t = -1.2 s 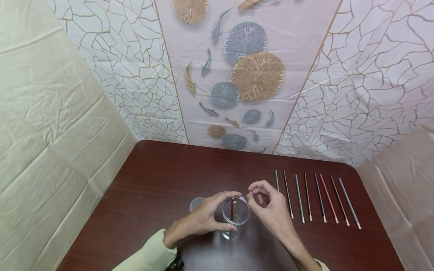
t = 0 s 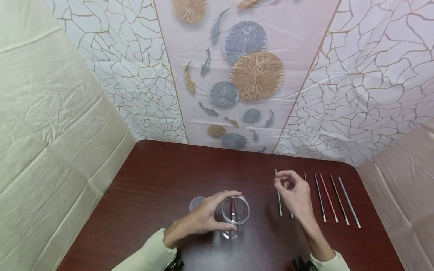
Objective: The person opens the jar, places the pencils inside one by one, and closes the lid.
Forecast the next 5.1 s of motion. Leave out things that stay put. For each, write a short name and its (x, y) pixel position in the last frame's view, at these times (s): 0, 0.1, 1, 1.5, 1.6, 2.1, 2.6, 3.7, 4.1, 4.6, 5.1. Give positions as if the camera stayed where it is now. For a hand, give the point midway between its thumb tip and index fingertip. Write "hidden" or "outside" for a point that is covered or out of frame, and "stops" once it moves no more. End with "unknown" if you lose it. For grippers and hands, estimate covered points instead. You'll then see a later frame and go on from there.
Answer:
light teal pencil: (279, 193) (279, 193) (279, 193) (279, 193) (279, 193) (277, 192) (278, 193) (281, 181) (281, 174) (278, 168) (276, 165)
right hand: (280, 178) (282, 177) (282, 181) (281, 184) (280, 185) (280, 186) (281, 187) (283, 176) (284, 169) (282, 165) (281, 164)

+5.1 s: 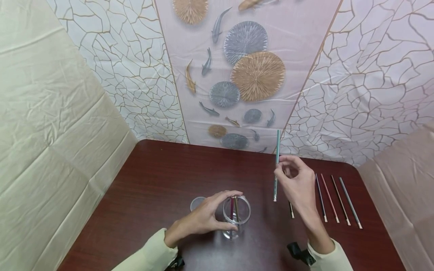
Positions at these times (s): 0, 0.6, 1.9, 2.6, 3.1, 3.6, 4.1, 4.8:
light teal pencil: (277, 166) (270, 168) (250, 181) (247, 186) (245, 189) (242, 192) (240, 210) (240, 210)
right hand: (282, 164) (273, 166) (254, 182) (251, 187) (250, 190) (246, 192) (249, 188) (250, 190)

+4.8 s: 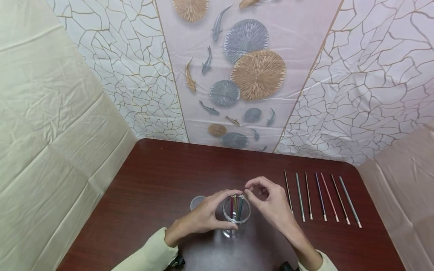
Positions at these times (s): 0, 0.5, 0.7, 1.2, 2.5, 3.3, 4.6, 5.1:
black pencil: (289, 193) (289, 193) (289, 193) (289, 193) (288, 193) (289, 193) (288, 186) (287, 176)
right hand: (250, 189) (269, 176) (277, 173) (286, 174) (291, 186) (291, 187) (290, 180) (290, 172)

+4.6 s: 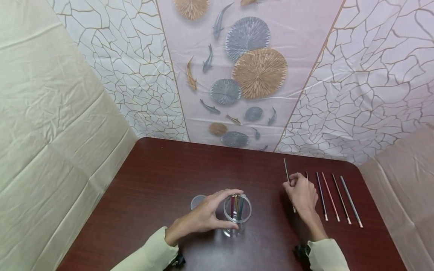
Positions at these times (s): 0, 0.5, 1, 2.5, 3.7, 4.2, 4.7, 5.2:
black pencil: (290, 185) (288, 176) (287, 170) (261, 177) (241, 189) (239, 192) (230, 209) (230, 209)
right hand: (291, 179) (291, 172) (291, 168) (265, 177) (245, 190) (244, 191) (245, 190) (248, 188)

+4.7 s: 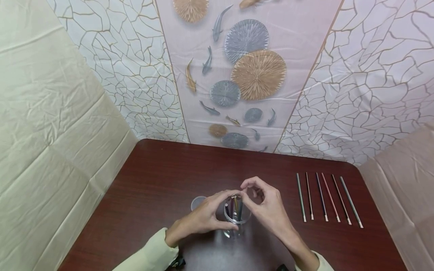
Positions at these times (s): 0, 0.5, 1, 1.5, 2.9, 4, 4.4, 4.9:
dark green pencil: (301, 197) (301, 197) (301, 197) hidden (301, 197) (301, 196) (302, 193) (298, 185)
right hand: (245, 190) (248, 188) (268, 176) (282, 175) (304, 187) (304, 189) (304, 185) (300, 176)

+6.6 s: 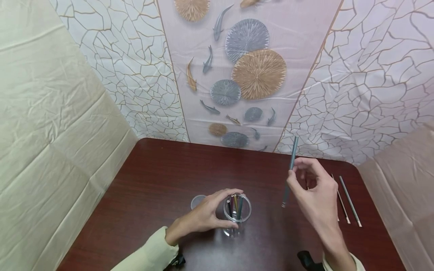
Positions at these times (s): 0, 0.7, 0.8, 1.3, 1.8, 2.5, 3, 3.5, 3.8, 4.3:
dark green pencil: (290, 172) (287, 172) (285, 172) (269, 176) (257, 180) (248, 188) (240, 202) (227, 210) hidden hidden
right hand: (295, 167) (292, 170) (290, 171) (273, 175) (263, 177) (253, 187) (251, 189) (251, 189) (241, 196) (237, 200)

